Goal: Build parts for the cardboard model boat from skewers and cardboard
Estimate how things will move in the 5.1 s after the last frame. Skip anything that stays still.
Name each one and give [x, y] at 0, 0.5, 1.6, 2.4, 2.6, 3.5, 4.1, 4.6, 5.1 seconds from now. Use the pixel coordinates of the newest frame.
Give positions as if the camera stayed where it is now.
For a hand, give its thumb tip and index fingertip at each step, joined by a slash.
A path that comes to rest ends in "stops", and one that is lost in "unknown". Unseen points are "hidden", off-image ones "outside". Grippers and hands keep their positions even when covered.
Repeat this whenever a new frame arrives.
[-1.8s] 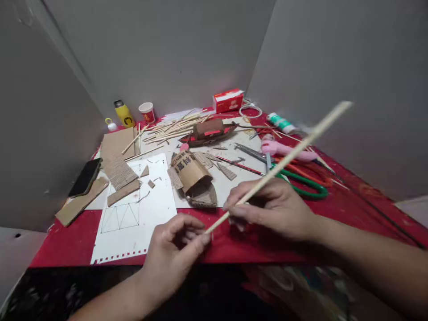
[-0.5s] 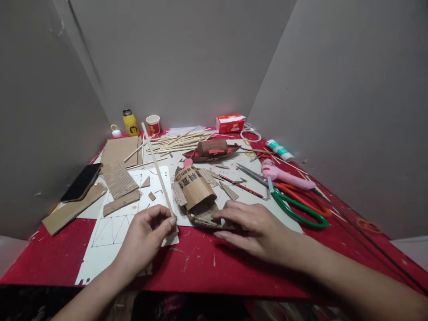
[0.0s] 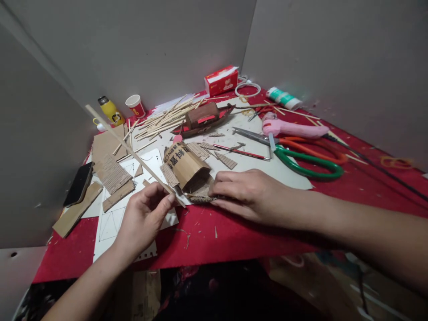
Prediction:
long flat bamboo stick: [136, 156] [135, 153] [166, 159] [179, 159] [179, 159] [176, 163] [173, 163] [175, 161] [143, 164]
left hand: [175, 195]/[176, 200] [184, 197]/[184, 193] [183, 202]/[181, 190] [186, 200]/[181, 193] [185, 200]/[181, 194] [186, 199]/[185, 197] [191, 201]/[185, 195] [188, 201]/[181, 197] [153, 204]/[148, 196]

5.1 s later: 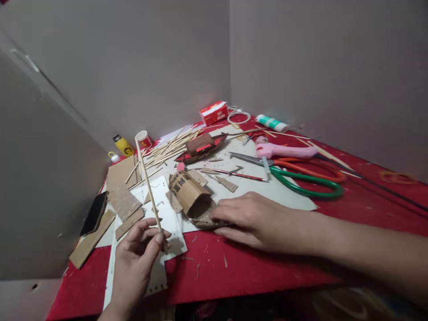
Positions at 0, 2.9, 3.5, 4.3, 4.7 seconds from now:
long flat bamboo stick: [151, 194] hidden [208, 110] hidden hidden
thin wooden skewer: hidden [152, 146] [109, 136] [118, 162] [147, 163]
left hand: [161, 232]/[156, 224] [141, 147]/[140, 154] [104, 151]/[108, 154] [123, 162]/[130, 168] [132, 171]/[130, 163]

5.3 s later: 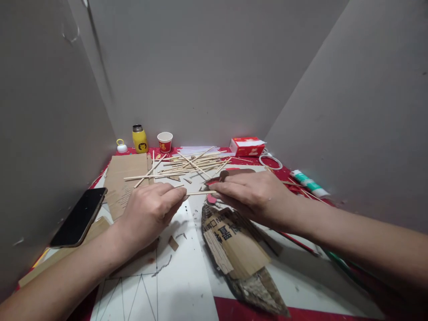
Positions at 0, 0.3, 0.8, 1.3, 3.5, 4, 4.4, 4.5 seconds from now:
thin wooden skewer: [191, 194] [190, 194] [188, 193] [183, 187] [213, 179] [213, 213] [254, 221] [274, 234]
scissors with green and orange handles: [328, 251] [328, 251] [328, 251] hidden [321, 231] outside [398, 293] [386, 300]
left hand: [183, 198]/[184, 197] [181, 199]/[187, 201] [185, 195]/[180, 204] [179, 188]/[175, 197] [221, 203]/[209, 192] [219, 229]/[220, 216] [257, 237]/[257, 241] [277, 252]/[275, 256]
right hand: [217, 194]/[215, 195] [209, 193]/[203, 195] [209, 197]/[204, 202] [196, 191]/[192, 195] [339, 256]/[332, 241] outside/[411, 296] unknown

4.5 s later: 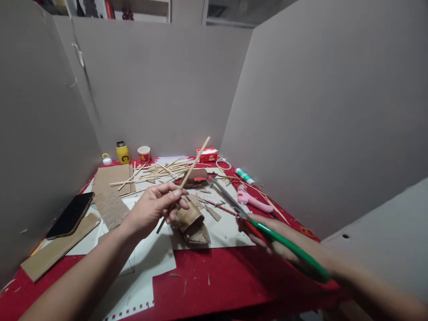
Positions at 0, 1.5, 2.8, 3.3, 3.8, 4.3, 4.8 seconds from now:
thin wooden skewer: [183, 185] [134, 191] [141, 204] [133, 200] [133, 219] [136, 218] [134, 216]
scissors with green and orange handles: [249, 220] [179, 204] [167, 200] [165, 194] [170, 195] [170, 202] [159, 198]
left hand: [182, 190]/[184, 195] [133, 200]/[138, 200] [144, 202]/[140, 208] [138, 198]/[134, 204] [141, 201]/[139, 208] [144, 205]/[142, 209] [140, 196]/[146, 195]
right hand: [259, 244]/[238, 223] [165, 226]/[170, 219] [168, 211]/[169, 208] [161, 206]/[166, 207] [158, 210]/[162, 205] [163, 211]/[174, 209] [156, 206]/[165, 199]

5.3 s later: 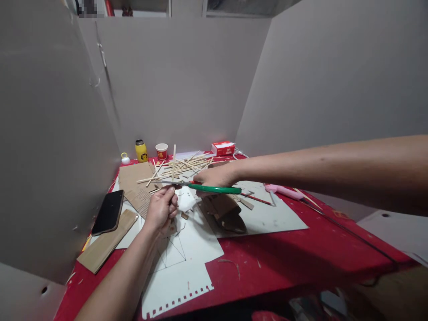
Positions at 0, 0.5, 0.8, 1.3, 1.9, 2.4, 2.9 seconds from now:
thin wooden skewer: [171, 201] [190, 208] [178, 206] [176, 194] [219, 205] [209, 215] [184, 210]
scissors with green and orange handles: [194, 186] [202, 175] [207, 169] [222, 189] [253, 195] [278, 274] [276, 282]
left hand: [179, 184]/[176, 193] [199, 194]/[200, 199] [192, 197]/[195, 200] [170, 182]/[167, 186] [227, 209]/[219, 206] [210, 215]/[204, 213] [183, 217]/[178, 218]

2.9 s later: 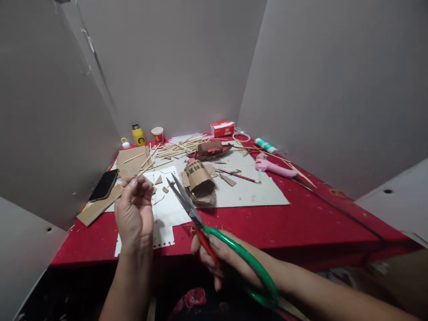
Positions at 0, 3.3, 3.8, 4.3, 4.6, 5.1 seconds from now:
thin wooden skewer: [139, 176] hidden hidden hidden [240, 172] [198, 190]
scissors with green and orange handles: [205, 232] hidden hidden hidden [286, 147] [249, 153]
left hand: [138, 181]/[133, 181] [193, 150]/[195, 148] [192, 150]/[195, 148] [184, 146]/[187, 145] [205, 149]/[207, 152] [202, 197]/[199, 198]

